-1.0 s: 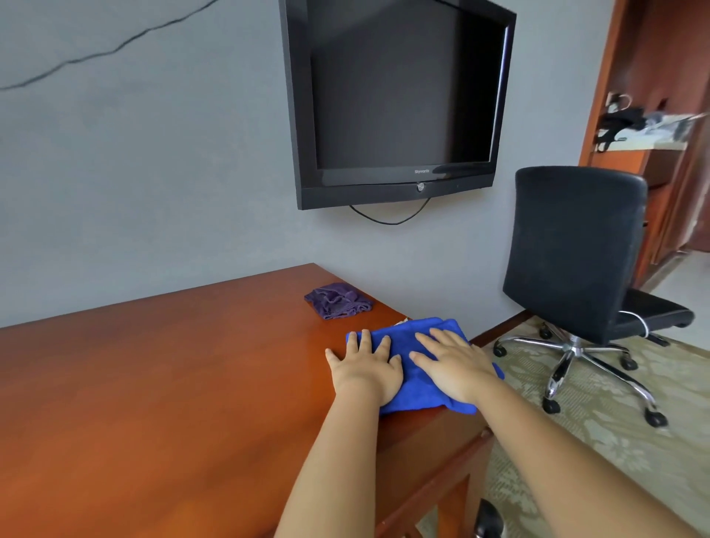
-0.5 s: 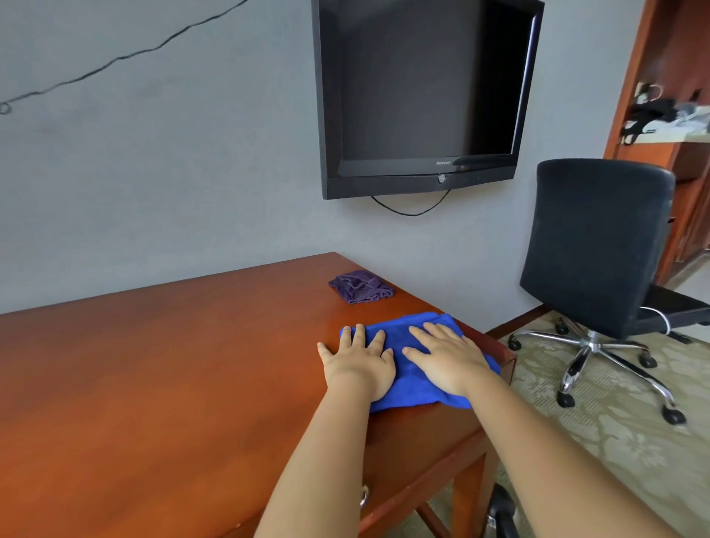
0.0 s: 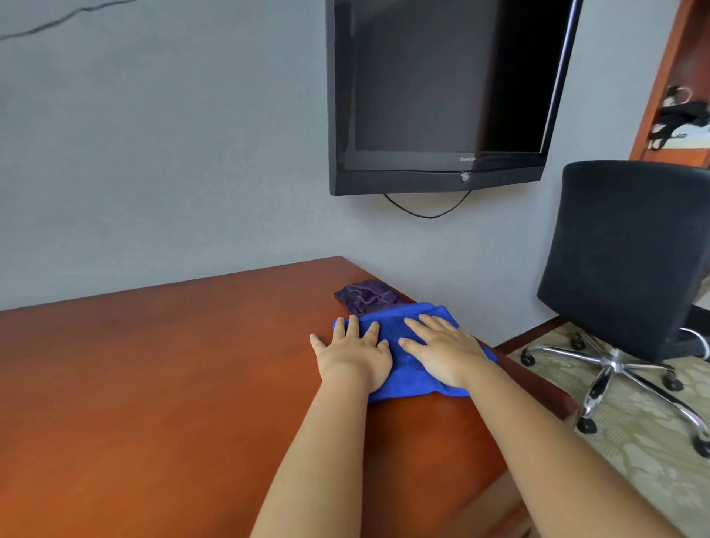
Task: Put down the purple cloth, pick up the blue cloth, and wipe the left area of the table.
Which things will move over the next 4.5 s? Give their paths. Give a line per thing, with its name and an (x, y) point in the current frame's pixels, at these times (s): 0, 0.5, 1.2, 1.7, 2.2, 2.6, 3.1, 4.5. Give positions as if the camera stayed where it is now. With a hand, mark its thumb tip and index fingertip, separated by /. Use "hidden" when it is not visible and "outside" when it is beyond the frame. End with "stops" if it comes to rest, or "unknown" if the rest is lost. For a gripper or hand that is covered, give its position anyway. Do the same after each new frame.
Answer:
blue cloth: (407, 352) (364, 410) (325, 356) (292, 416) (280, 373) (277, 314) (278, 280) (315, 272)
left hand: (382, 337)/(373, 316) (330, 394)/(322, 361) (289, 342)/(287, 320) (251, 403)/(247, 368) (247, 358)/(244, 333) (249, 302)/(248, 288) (257, 271)/(255, 262) (304, 270)/(299, 261)
right hand: (402, 338)/(406, 314) (355, 394)/(367, 357) (310, 344)/(323, 318) (280, 399)/(293, 357) (269, 356)/(281, 325) (268, 303)/(277, 285) (272, 270)/(278, 259) (320, 266)/(329, 258)

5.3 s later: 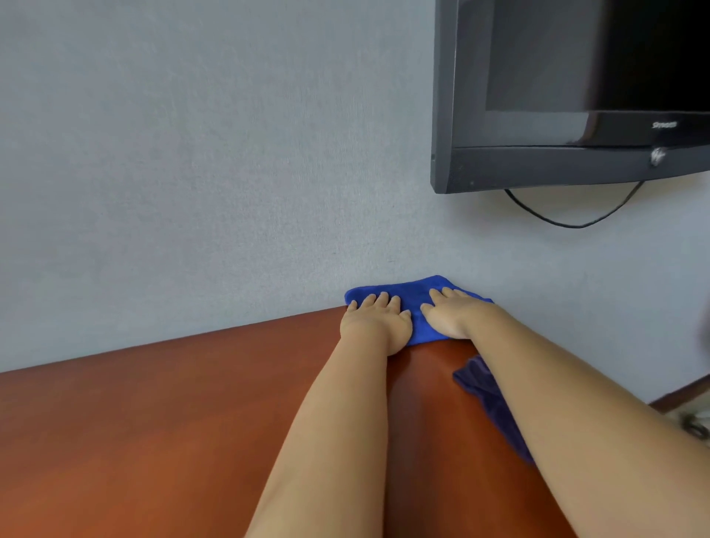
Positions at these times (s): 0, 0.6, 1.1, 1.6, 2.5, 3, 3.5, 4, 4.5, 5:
blue cloth: (414, 311) (411, 328) (387, 317) (326, 400) hidden hidden hidden hidden hidden hidden
left hand: (404, 308)/(394, 292) (398, 328)/(390, 307) (374, 317)/(367, 298) (308, 422)/(302, 374) unknown
right hand: (425, 301)/(435, 286) (420, 322)/(431, 301) (393, 308)/(404, 291) (341, 395)/(357, 355) unknown

